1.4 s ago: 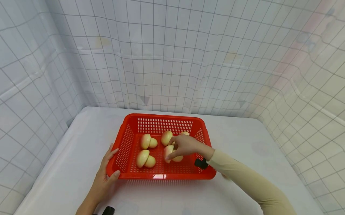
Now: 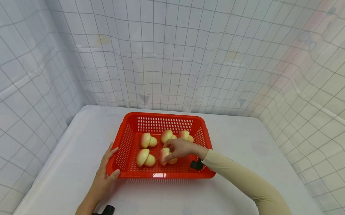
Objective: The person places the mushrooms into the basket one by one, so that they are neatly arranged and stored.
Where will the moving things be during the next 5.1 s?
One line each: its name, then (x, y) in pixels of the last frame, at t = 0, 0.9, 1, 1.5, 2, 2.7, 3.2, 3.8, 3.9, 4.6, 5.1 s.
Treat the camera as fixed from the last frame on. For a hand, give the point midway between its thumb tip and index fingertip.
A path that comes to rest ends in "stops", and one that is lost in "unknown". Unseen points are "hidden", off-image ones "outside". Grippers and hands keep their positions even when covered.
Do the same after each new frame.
right hand: (159, 156) (160, 155) (160, 155) (159, 156) (162, 155) (184, 138) (210, 133) (224, 149) (223, 151) (220, 162) (221, 166)

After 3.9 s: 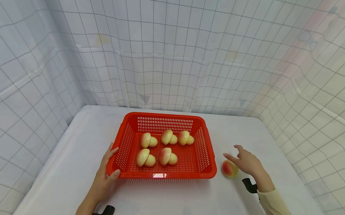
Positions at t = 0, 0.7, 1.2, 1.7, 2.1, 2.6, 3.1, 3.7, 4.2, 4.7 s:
pale yellow toy mushroom with a pink-tipped cap: (230, 168) (230, 168) (230, 168) (229, 167) (230, 166) (230, 164) (231, 158) (231, 151) (233, 147) (233, 145)
right hand: (224, 151) (220, 163) (221, 166) (221, 166) (221, 165) (221, 162) (222, 157) (224, 149) (226, 145) (227, 143)

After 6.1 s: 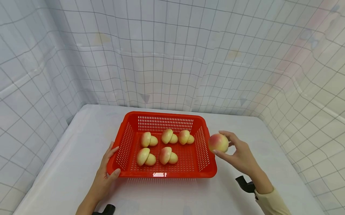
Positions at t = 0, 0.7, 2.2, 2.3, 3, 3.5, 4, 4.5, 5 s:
pale yellow toy mushroom with a pink-tipped cap: (218, 143) (206, 146) (195, 146) (194, 146) (187, 147) (186, 150) (186, 152) (187, 154) (187, 155)
right hand: (211, 143) (198, 147) (186, 149) (185, 149) (179, 150) (178, 152) (178, 155) stops

